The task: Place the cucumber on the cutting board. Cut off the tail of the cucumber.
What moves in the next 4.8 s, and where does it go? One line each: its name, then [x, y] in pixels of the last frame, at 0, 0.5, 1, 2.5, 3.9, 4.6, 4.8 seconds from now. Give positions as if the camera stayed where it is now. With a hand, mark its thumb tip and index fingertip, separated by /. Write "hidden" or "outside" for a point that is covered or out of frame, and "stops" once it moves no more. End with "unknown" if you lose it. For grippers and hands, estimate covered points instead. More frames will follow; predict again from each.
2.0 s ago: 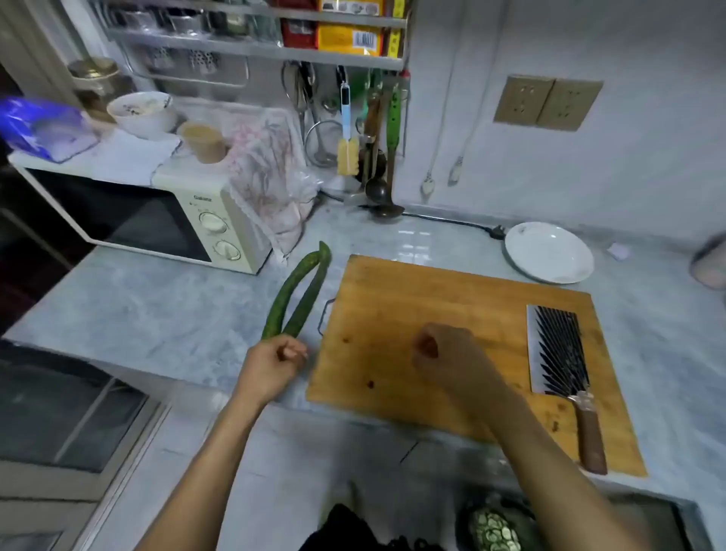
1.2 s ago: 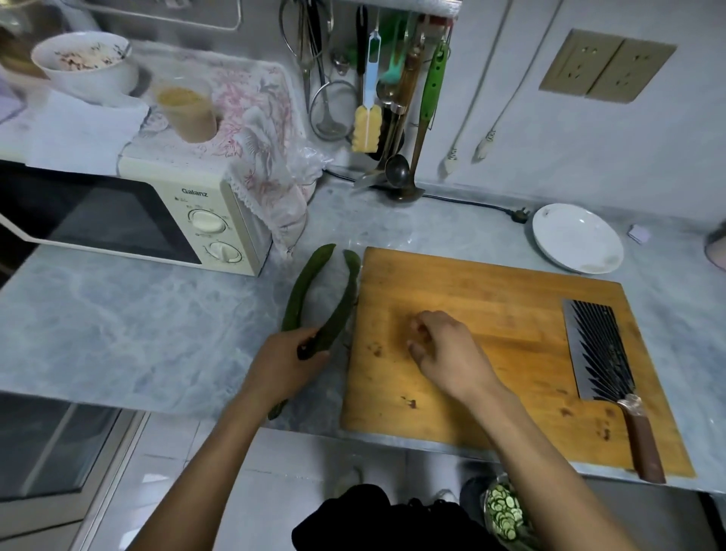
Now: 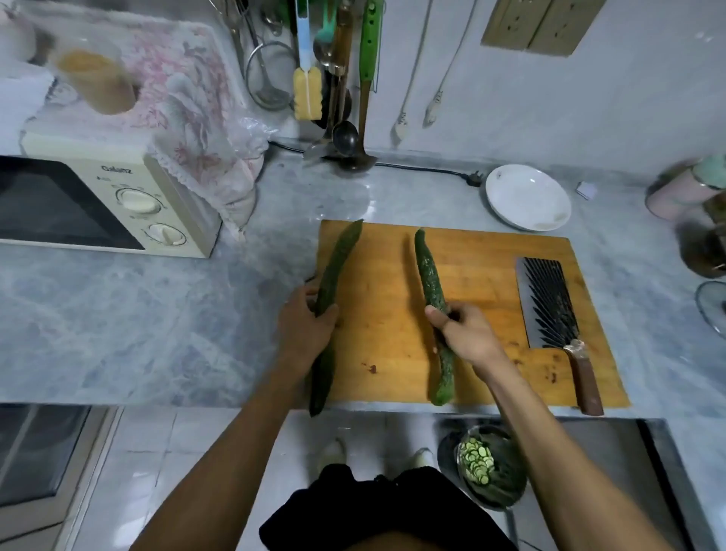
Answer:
slender bumpy cucumber: [437, 312] [433, 310] [414, 311] [448, 342] stops
thick long cucumber: [324, 314] [346, 299] [337, 294] stops
cleaver with wooden handle: [551, 318] [551, 318] [551, 318] [550, 303] [538, 306] [531, 297] [569, 287]
left hand: [336, 303]/[320, 289] [359, 295]/[341, 283] [400, 358]/[422, 332] [512, 324]/[518, 306] [511, 333]/[518, 315] [516, 325]/[518, 309] [531, 314]/[530, 297]
right hand: [425, 304]/[434, 322] [414, 300]/[426, 310] [532, 322]/[536, 323] [598, 359]/[598, 349] [602, 330]/[618, 373] [596, 321]/[604, 366] [645, 310]/[630, 351]

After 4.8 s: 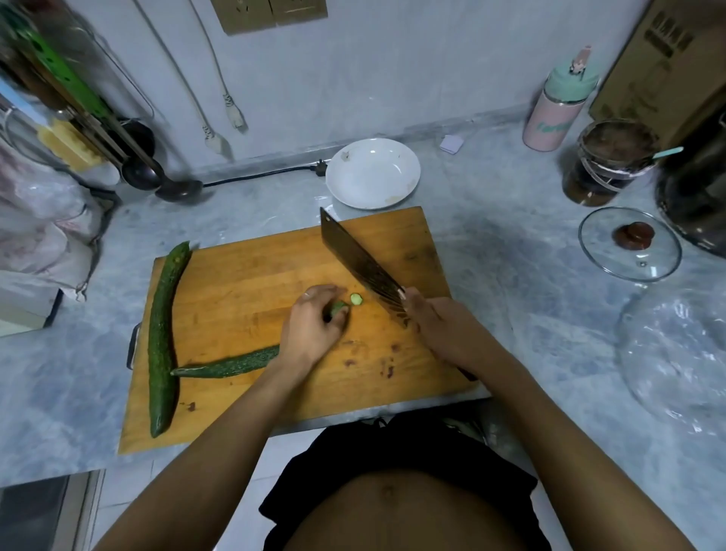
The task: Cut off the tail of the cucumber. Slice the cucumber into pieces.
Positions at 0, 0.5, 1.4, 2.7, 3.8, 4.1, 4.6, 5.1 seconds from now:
slender bumpy cucumber: [264, 357] [329, 318] [329, 318] [263, 359] stops
cleaver with wooden handle: [370, 270] [423, 249] [397, 242] [353, 290] [332, 307] [330, 306] [325, 300] [331, 313]
small cucumber end piece: [356, 299] [358, 259] [303, 247] [216, 264] stops
left hand: [343, 308]/[345, 289] [355, 264]/[365, 262] [298, 254]/[302, 247] [329, 327]/[334, 315] [341, 328]/[345, 319] [338, 330]/[343, 320] stops
right hand: [407, 284]/[415, 332] [452, 266]/[453, 311] [426, 264]/[432, 309] [383, 311]/[410, 350] [369, 331]/[388, 367] [366, 327]/[389, 369] [357, 325]/[376, 362] [369, 338]/[393, 377]

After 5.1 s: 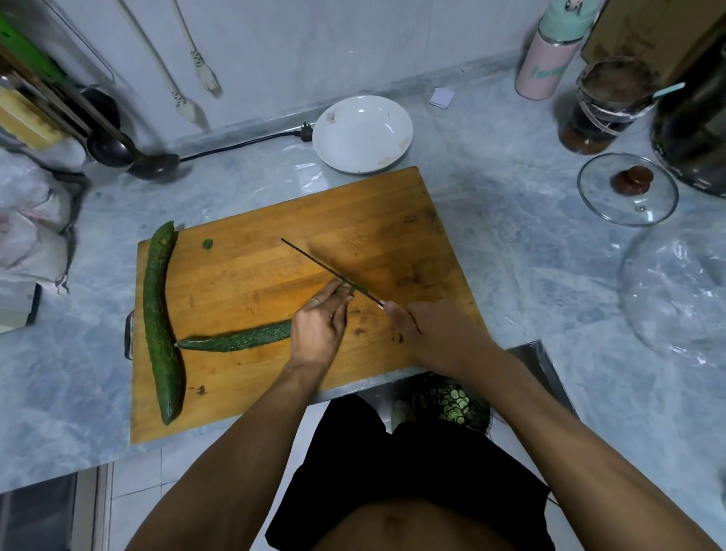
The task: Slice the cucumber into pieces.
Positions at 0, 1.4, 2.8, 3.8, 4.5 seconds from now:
cleaver with wooden handle: [344, 279] [345, 277] [337, 263] [339, 262] [331, 261]
left hand: [343, 302]/[347, 290] [345, 295]/[346, 288] [340, 292]/[343, 284] stops
right hand: [385, 302]/[410, 340] [391, 301]/[410, 338] [376, 281]/[404, 317] [387, 281]/[415, 310] [369, 277]/[395, 308]

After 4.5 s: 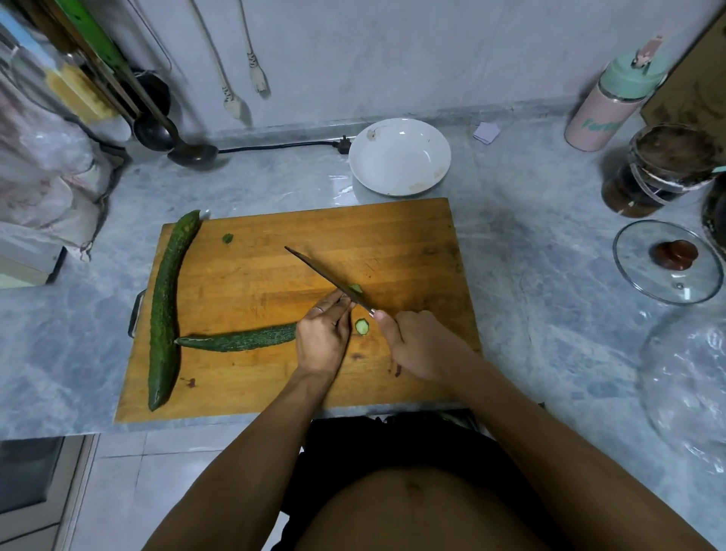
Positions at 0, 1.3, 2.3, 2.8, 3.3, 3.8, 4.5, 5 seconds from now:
cleaver with wooden handle: [339, 285] [358, 297] [375, 271] [361, 284] [355, 279] [344, 274] [349, 282] [341, 278]
right hand: [374, 308]/[395, 345] [400, 319]/[424, 360] [420, 283]/[445, 329] [410, 297]/[440, 330] [403, 296]/[428, 335] [385, 289]/[408, 324] [394, 293]/[423, 328] [380, 292]/[407, 325]

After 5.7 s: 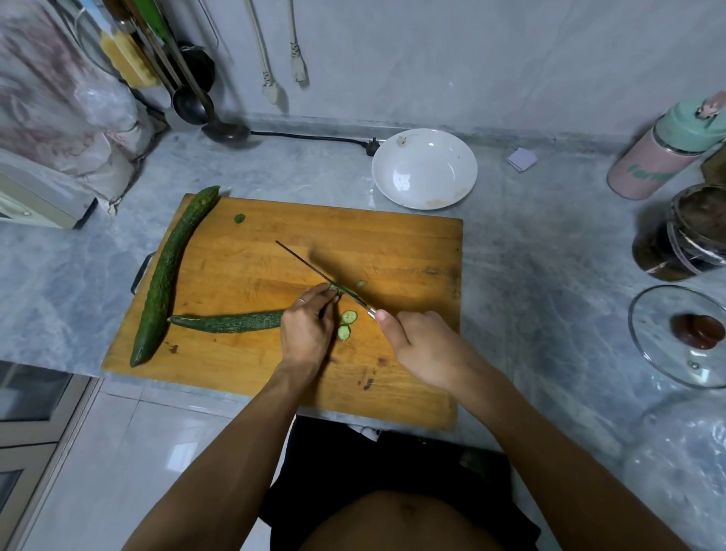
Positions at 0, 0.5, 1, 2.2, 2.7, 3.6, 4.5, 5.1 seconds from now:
slender bumpy cucumber: [256, 320] [253, 320] [252, 320] [255, 322] [245, 326] [245, 326] [260, 314] [276, 295]
cleaver with wooden handle: [335, 283] [328, 288] [331, 290] [356, 268] [372, 288] [369, 316] [365, 242] [354, 242]
left hand: [330, 302]/[333, 293] [326, 306]/[330, 299] [325, 306]/[331, 298] [322, 305]/[331, 292] [314, 276]/[332, 268] [357, 278]/[380, 269] [326, 272]/[329, 257] [343, 257]/[342, 249]
right hand: [376, 306]/[401, 349] [372, 310]/[394, 347] [374, 316]/[398, 351] [389, 279]/[401, 329] [402, 319]/[432, 327] [393, 340]/[426, 346] [401, 268]/[419, 309] [395, 260]/[423, 289]

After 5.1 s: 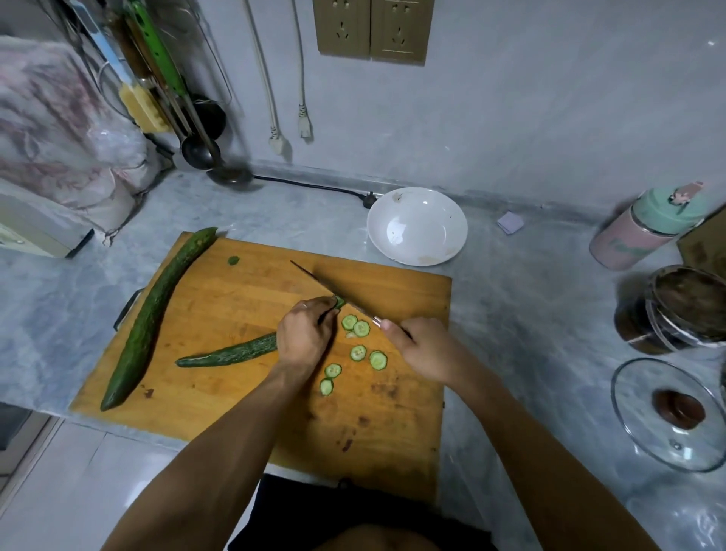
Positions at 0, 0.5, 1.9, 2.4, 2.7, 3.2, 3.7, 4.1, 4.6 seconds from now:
slender bumpy cucumber: [261, 345] [260, 348] [257, 346] [256, 346] [256, 347] [255, 348] [246, 353] stops
cleaver with wooden handle: [344, 300] [343, 305] [333, 298] [331, 302] [327, 298] [326, 300] [348, 315] [361, 349] [367, 365]
left hand: [332, 310]/[332, 301] [331, 314]/[329, 309] [329, 312]/[328, 306] [326, 310]/[325, 313] [327, 308]/[327, 309] [326, 311]/[328, 308] [293, 314]/[300, 305] [327, 335]/[349, 331] [327, 313]/[352, 299]
right hand: [382, 320]/[408, 352] [383, 329]/[406, 362] [379, 320]/[408, 350] [376, 320]/[403, 345] [374, 316]/[400, 342] [369, 317]/[395, 340] [399, 343]/[430, 364] [402, 375]/[432, 390] [401, 393]/[433, 408]

